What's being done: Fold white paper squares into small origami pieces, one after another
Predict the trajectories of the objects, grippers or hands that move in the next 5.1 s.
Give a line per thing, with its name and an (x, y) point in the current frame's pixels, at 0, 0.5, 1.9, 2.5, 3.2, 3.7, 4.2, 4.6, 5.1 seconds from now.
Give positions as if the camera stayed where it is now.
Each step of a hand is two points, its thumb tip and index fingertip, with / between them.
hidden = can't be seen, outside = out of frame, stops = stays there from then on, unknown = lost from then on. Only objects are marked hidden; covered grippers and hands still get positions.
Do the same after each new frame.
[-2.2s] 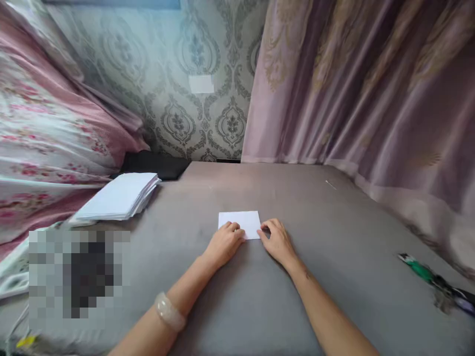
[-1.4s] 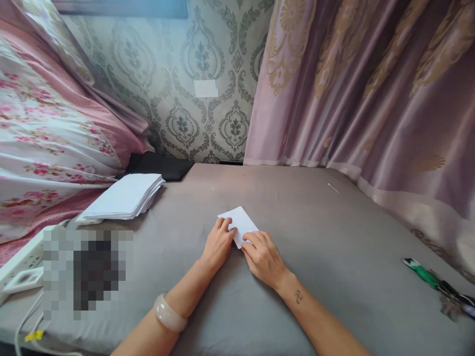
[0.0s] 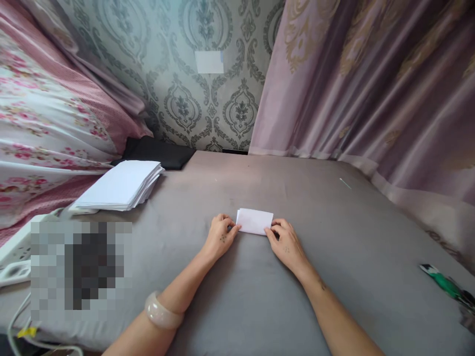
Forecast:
white folded origami paper: (255, 222) (253, 220) (252, 221) (252, 222) (250, 222) (252, 223) (253, 221) (248, 212) (246, 221)
left hand: (238, 226)/(237, 229) (237, 222)/(236, 229) (237, 225)/(235, 230) (237, 230)/(250, 221) (237, 229)/(247, 215) (237, 229)/(247, 216) (240, 230)/(237, 223) (232, 224)/(240, 224) (236, 233)/(242, 231)
right hand: (267, 229)/(267, 234) (265, 225)/(269, 234) (264, 227)/(269, 235) (264, 229)/(252, 221) (244, 228)/(256, 221) (267, 230)/(271, 220) (261, 227)/(268, 211) (268, 224)/(262, 208) (260, 239)/(251, 231)

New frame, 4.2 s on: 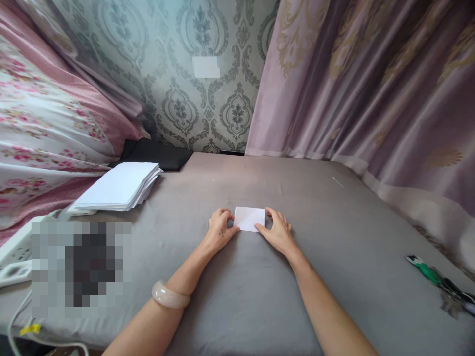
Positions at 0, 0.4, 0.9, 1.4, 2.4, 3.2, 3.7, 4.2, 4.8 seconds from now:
white folded origami paper: (249, 219) (244, 210) (243, 219) (242, 215) (244, 216) stops
left hand: (237, 227)/(235, 221) (229, 222)/(237, 221) (234, 231)/(240, 228) (236, 226)/(238, 232) (237, 226)/(235, 229) (236, 224)/(234, 228) (233, 226)/(248, 222) (235, 227)/(246, 222) (235, 225)/(233, 210)
right hand: (258, 224)/(264, 209) (264, 221)/(258, 205) (256, 235)/(248, 228) (255, 228)/(253, 235) (258, 226)/(260, 231) (258, 225)/(260, 231) (257, 226)/(263, 231) (245, 235)/(241, 226) (243, 241)/(251, 237)

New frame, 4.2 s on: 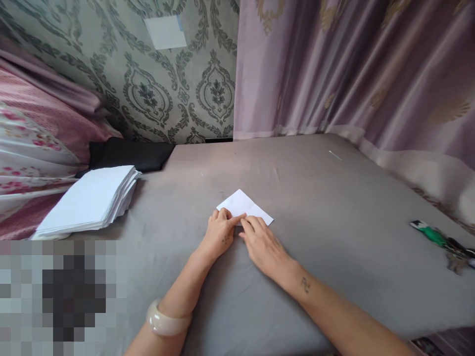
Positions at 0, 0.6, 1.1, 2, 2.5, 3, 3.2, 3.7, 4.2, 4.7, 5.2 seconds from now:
left hand: (233, 223)/(245, 215) (232, 221)/(228, 204) (220, 211)/(218, 214) (240, 243)/(243, 223) (232, 234)/(247, 221) (245, 231)/(247, 231) (244, 228)/(245, 230) (242, 220)/(238, 226) (243, 220)/(236, 228) (242, 221)/(234, 230) (237, 217)/(229, 225)
right hand: (244, 232)/(239, 222) (243, 238)/(252, 231) (260, 224)/(261, 225) (259, 225)/(246, 215) (266, 224)/(249, 220) (265, 229)/(249, 230) (266, 230)/(249, 232) (268, 229)/(250, 233) (270, 230)/(249, 228) (266, 231)/(247, 232) (267, 230)/(248, 232)

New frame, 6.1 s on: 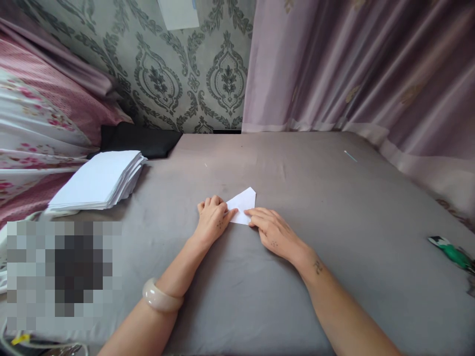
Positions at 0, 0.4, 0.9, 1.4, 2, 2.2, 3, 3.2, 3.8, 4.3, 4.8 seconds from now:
left hand: (236, 210)/(226, 217) (234, 209)/(228, 206) (228, 212)/(242, 210) (231, 211)/(235, 202) (235, 220)/(240, 221) (226, 214)/(233, 214) (222, 214)/(220, 214) (220, 203)/(220, 204) (239, 211)/(243, 213) (243, 216)/(243, 216) (239, 212)/(242, 215)
right hand: (263, 226)/(249, 230) (256, 224)/(246, 229) (267, 230)/(248, 228) (240, 219)/(237, 221) (242, 220)/(236, 221) (243, 220)/(235, 221) (245, 219)/(236, 221) (243, 222)/(236, 221) (241, 230)/(240, 232) (245, 202)/(241, 188) (247, 203)/(244, 193)

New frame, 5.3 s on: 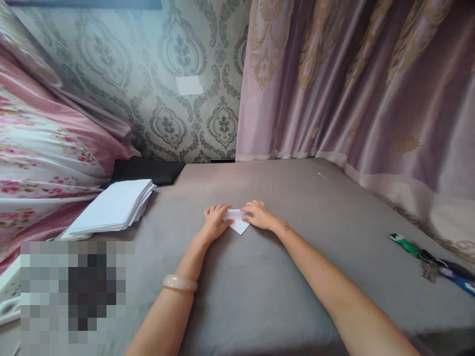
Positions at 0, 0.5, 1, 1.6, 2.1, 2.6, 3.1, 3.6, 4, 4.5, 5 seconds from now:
left hand: (231, 219)/(232, 208) (232, 220)/(236, 217) (219, 226)/(230, 221) (225, 215)/(221, 214) (222, 217)/(220, 207) (225, 222)/(222, 210) (226, 225)/(224, 209) (227, 218)/(228, 211) (230, 219)/(233, 218) (227, 218)/(230, 217) (229, 223)/(230, 226)
right hand: (244, 218)/(239, 214) (249, 219)/(243, 218) (267, 221)/(256, 221) (251, 215)/(255, 212) (252, 217)/(253, 208) (254, 223)/(252, 210) (255, 225)/(254, 222) (256, 217)/(254, 212) (258, 215)/(253, 217) (263, 213)/(255, 217) (257, 221)/(254, 226)

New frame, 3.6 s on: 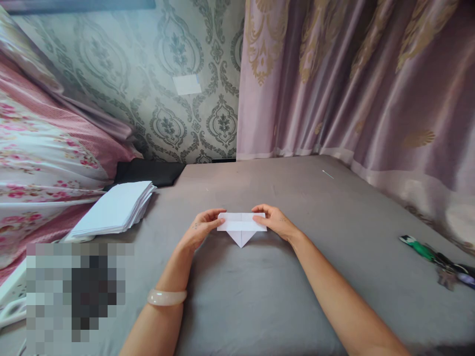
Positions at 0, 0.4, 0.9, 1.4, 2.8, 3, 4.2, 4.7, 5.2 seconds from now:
white folded origami paper: (242, 226) (242, 223) (242, 214) (241, 218) (241, 219) (241, 219) (242, 215) (240, 218) (239, 217)
left hand: (224, 220)/(227, 212) (227, 221)/(231, 220) (224, 220)/(228, 219) (228, 225)/(229, 228) (223, 222)/(221, 227) (223, 222)/(221, 227) (234, 232)/(241, 230) (221, 237)/(230, 230) (218, 235)/(225, 235)
right hand: (254, 218)/(252, 213) (256, 217)/(252, 218) (262, 215)/(253, 219) (256, 223)/(254, 227) (258, 218)/(263, 225) (258, 218)/(263, 225) (243, 230)/(239, 227) (244, 234)/(245, 222) (252, 229)/(254, 223)

